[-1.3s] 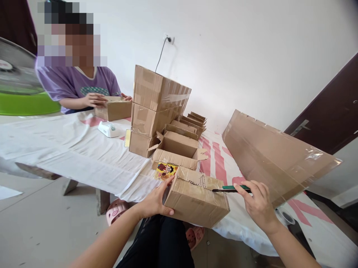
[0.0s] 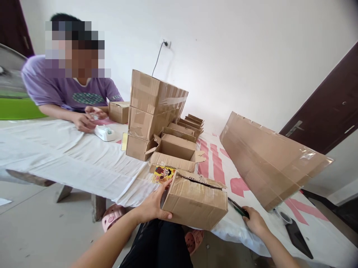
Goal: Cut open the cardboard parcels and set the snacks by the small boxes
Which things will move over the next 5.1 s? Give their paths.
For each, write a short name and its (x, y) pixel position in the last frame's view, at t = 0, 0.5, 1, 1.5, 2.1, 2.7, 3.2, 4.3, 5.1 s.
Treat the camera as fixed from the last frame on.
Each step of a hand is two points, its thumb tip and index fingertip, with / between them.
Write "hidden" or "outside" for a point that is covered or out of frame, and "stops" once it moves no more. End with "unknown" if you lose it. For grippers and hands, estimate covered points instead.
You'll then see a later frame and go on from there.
right hand: (246, 212)/(242, 206) (224, 194)/(220, 191) (217, 193)/(212, 194) (218, 187)/(216, 187) (218, 190)/(213, 189) (217, 188)/(214, 187) (221, 189)/(221, 194) (237, 227)/(238, 230) (227, 200)/(224, 194)

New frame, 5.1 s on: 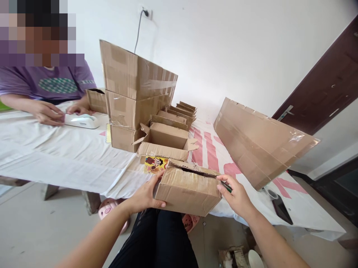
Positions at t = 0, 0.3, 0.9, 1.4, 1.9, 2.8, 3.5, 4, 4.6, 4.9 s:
cardboard parcel with printed flap: (188, 188) (188, 189) (195, 190) (185, 193) (184, 194) (184, 196) (193, 201) (184, 197) stops
left hand: (166, 204)/(165, 170) (165, 204)/(165, 170) (186, 206)/(191, 203) (215, 190)/(213, 189) (209, 188)/(211, 189) (209, 190)/(211, 194) (205, 185)/(206, 190) (212, 192)/(212, 199) (213, 198)/(213, 203) (207, 191)/(207, 195)
right hand: (220, 185)/(217, 179) (218, 184)/(215, 177) (216, 185)/(217, 186) (223, 192)/(216, 186) (222, 192)/(215, 187) (222, 194)/(216, 188) (222, 194)/(217, 190) (222, 196)/(217, 191) (223, 198)/(217, 192) (222, 199)/(217, 193)

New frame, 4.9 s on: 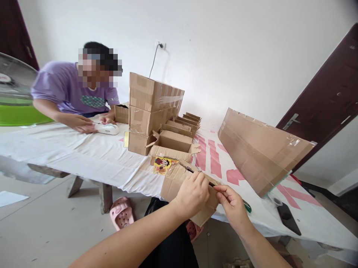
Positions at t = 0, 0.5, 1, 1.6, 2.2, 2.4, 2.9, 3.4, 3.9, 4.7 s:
cardboard parcel with printed flap: (185, 190) (190, 188) (190, 184) (190, 187) (191, 190) (189, 191) (189, 195) (193, 187) (198, 191) (195, 185)
left hand: (204, 185)/(205, 189) (197, 194)/(200, 198) (205, 213)/(207, 214) (200, 214)/(203, 217) (168, 171)/(166, 163) (169, 178)/(170, 175) (165, 189)/(167, 188) (162, 177)/(173, 177) (191, 188)/(187, 183) (172, 163)/(171, 159)
right hand: (217, 191)/(214, 189) (219, 199)/(217, 195) (213, 207)/(214, 217) (227, 200)/(229, 208) (236, 209)/(234, 209) (234, 204)/(231, 205) (206, 202)/(201, 196) (208, 188)/(212, 188) (219, 197)/(213, 195) (215, 186)/(213, 172)

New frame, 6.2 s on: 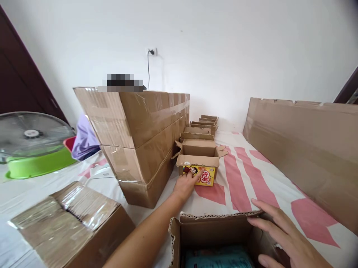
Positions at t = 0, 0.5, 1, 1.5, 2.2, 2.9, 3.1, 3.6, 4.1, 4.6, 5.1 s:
cardboard parcel with printed flap: (224, 242) (210, 264) (200, 250) (189, 181) stops
blue snack packet: (217, 258) (217, 258) (212, 238) (209, 185) (256, 241) (296, 254) outside (177, 254) (185, 245) (182, 223) (179, 208)
yellow snack box: (198, 176) (207, 180) (207, 180) (207, 180) (207, 180) (207, 180) (207, 180) (207, 180) hidden hidden hidden
left hand: (191, 180)/(201, 170) (192, 177)/(194, 175) (198, 265)/(203, 262) (189, 200)/(191, 193) (257, 265)/(249, 243) outside/(268, 224) outside/(233, 259) outside/(138, 254) (166, 255)/(182, 239) (172, 214)/(175, 197) (188, 202)/(186, 185)
right hand: (261, 251)/(247, 222) (248, 248)/(237, 221) (246, 253)/(234, 231) outside outside/(292, 227) (321, 261)/(303, 233) outside/(279, 262) outside outside outside outside

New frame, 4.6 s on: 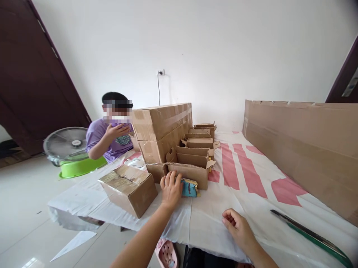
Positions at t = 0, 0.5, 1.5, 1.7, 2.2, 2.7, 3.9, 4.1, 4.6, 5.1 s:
green utility knife: (310, 235) (310, 235) (310, 235) (310, 235) (310, 235) (310, 235) (296, 204) (254, 183) (223, 206) (245, 213)
cardboard parcel with shiny tape: (129, 190) (129, 190) (128, 192) (126, 192) (157, 215) (205, 245) (202, 243) (202, 245) (204, 252) (206, 244)
blue snack packet: (186, 188) (184, 182) stops
left hand: (180, 182)/(182, 173) (191, 178)/(189, 168) (133, 195)/(126, 184) (132, 199)/(124, 189) (170, 222)/(157, 203) (196, 236)/(190, 212) (192, 226)/(192, 211) (193, 227)/(191, 211) (192, 226)/(191, 211) (193, 224)/(190, 211)
right hand: (223, 218)/(223, 220) (222, 218)/(222, 220) (223, 218)/(223, 220) (222, 218)/(223, 219) (220, 228)/(217, 220) outside/(227, 238) (304, 211)/(299, 202) (267, 192)/(258, 180) (237, 197)/(229, 201) (261, 206)/(249, 209)

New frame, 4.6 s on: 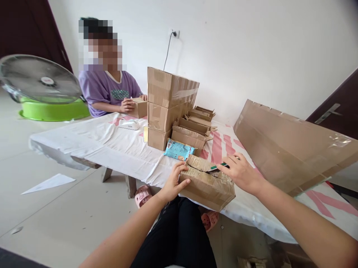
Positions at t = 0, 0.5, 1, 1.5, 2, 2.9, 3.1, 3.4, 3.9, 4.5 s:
green utility knife: (218, 167) (233, 173) (237, 175) (256, 173) (254, 193) (266, 193) (266, 193) (266, 193) hidden hidden
right hand: (229, 164)/(220, 167) (243, 172)/(233, 174) (248, 173)/(238, 175) (265, 178)/(256, 170) (251, 184)/(247, 182) (259, 207)/(256, 208) (255, 213)/(255, 213) (252, 202)/(251, 197) (230, 172)/(224, 175) (242, 175)/(237, 178)

